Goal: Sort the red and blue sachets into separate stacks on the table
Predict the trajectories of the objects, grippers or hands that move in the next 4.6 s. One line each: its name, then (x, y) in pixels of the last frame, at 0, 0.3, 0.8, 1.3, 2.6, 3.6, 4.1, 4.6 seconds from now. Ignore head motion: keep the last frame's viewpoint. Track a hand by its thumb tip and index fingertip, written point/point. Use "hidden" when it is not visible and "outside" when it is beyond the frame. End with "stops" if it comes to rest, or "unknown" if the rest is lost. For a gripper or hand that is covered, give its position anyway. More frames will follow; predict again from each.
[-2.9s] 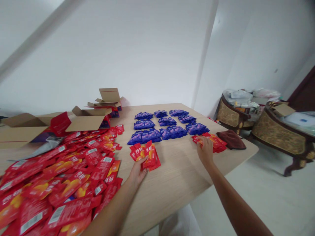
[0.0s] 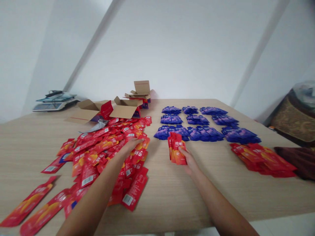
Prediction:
bunch of red sachets: (177, 149) (178, 149) (178, 148) (179, 148) (179, 148) (173, 159) (176, 144) (173, 150)
red sachet with mango print: hidden (152, 158) (152, 158) (156, 156) (165, 166) (161, 159) hidden hidden
left hand: (145, 139)/(145, 142) (143, 153)/(140, 150) (143, 137)/(144, 138) (157, 158)/(154, 151) (157, 166)/(157, 150) (164, 160)/(168, 154) (176, 156)/(171, 138) unknown
right hand: (179, 148)/(177, 145) (179, 148)/(178, 145) (180, 147)/(178, 145) (180, 147)/(179, 144) (181, 147)/(180, 141) (175, 157)/(172, 148) (179, 149)/(185, 137) (170, 154)/(174, 145)

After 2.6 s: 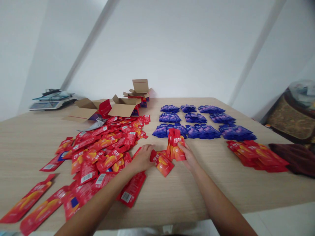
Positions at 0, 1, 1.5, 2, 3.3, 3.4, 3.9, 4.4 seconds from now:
bunch of red sachets: (176, 146) (171, 155) (173, 141) (171, 147) (174, 149) (174, 149) (173, 152) (176, 149)
red sachet with mango print: (163, 163) (159, 156) hidden hidden hidden hidden hidden hidden
left hand: (155, 163)/(155, 148) (162, 157)/(165, 151) (174, 153)/(168, 135) unknown
right hand: (178, 144)/(178, 139) (172, 154)/(170, 145) (177, 146)/(182, 134) (168, 151)/(171, 142) (174, 148)/(172, 145) (175, 148)/(173, 145) (175, 147)/(172, 145) (183, 144)/(177, 141)

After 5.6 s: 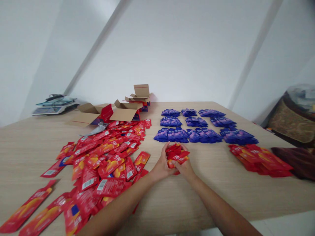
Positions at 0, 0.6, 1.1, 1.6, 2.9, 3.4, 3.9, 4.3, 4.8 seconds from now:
bunch of red sachets: (177, 156) (176, 156) (193, 154) (216, 159) (210, 153) (211, 153) (209, 152) (210, 153) (215, 155)
right hand: (172, 161)/(176, 148) (172, 164)/(177, 148) (190, 152)/(192, 146) (215, 149)/(217, 144) (229, 150)/(223, 146) (226, 151)/(222, 146) (224, 152)/(221, 147) (229, 151)/(228, 146) (201, 150)/(198, 142)

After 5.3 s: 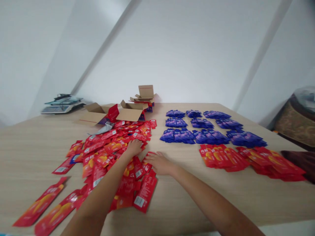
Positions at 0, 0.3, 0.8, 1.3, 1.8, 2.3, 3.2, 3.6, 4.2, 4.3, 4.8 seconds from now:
red sachet with mango print: (149, 158) (154, 160) (167, 146) (175, 151) (189, 148) (182, 147) hidden hidden hidden hidden hidden
red sachet with mango print: hidden hidden (155, 142) (166, 150) (171, 151) (180, 150) hidden hidden hidden hidden hidden
left hand: (143, 147)/(142, 143) (142, 141)/(143, 142) (154, 133)/(150, 138) (162, 151)/(167, 142) (174, 152)/(174, 151) (181, 148)/(185, 151) (218, 156)/(215, 150) (220, 170)/(211, 148) (218, 167)/(212, 151) (219, 164)/(213, 150) (226, 162)/(222, 154)
right hand: (152, 169)/(144, 162) (161, 160)/(158, 158) (169, 146)/(167, 143) (176, 148)/(173, 148) (191, 147)/(190, 144) (183, 156)/(183, 145) (229, 151)/(231, 142) (229, 152)/(228, 145) (231, 154)/(228, 148) (232, 154)/(229, 148) (231, 154)/(232, 149)

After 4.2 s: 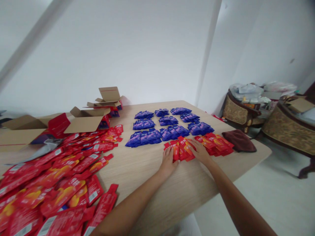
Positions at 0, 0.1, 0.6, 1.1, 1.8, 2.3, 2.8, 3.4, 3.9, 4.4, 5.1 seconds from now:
small bunch of red sachets: hidden hidden hidden hidden hidden hidden hidden hidden hidden (124, 182) (127, 159)
left hand: (180, 162)/(175, 148) (180, 158)/(175, 147) (184, 156)/(182, 148) (185, 163)/(180, 147) (186, 165)/(178, 145) (178, 163)/(179, 150) (180, 166)/(179, 151) (125, 153)/(125, 143) (105, 166)/(103, 158) unknown
right hand: (190, 146)/(188, 141) (190, 146)/(188, 141) (189, 146)/(190, 141) (188, 152)/(188, 143) (191, 150)/(190, 142) (191, 159)/(190, 146) (191, 159)/(190, 145) (137, 214)/(128, 192) (96, 226)/(89, 210) (127, 187)/(122, 172) (132, 164)/(130, 157)

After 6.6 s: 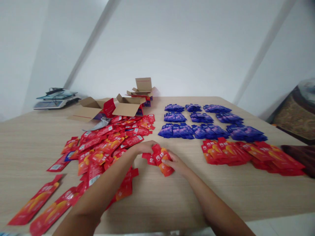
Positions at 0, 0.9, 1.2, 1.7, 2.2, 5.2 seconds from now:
small bunch of red sachets: (164, 161) (169, 151) (166, 154) (170, 148) stops
red sachet with barcode: (133, 141) (138, 140) (152, 158) hidden hidden hidden
red sachet with mango print: hidden hidden hidden (147, 130) (155, 138) hidden
left hand: (154, 155)/(158, 150) (139, 141)/(141, 138) (153, 156)/(155, 153) (146, 135)/(145, 128) (154, 136)/(154, 139) (164, 141)/(165, 144)
right hand: (163, 160)/(161, 152) (171, 149)/(169, 146) (169, 153)/(167, 147) (174, 147)/(171, 144) (174, 146)/(171, 144) (177, 144)/(172, 142)

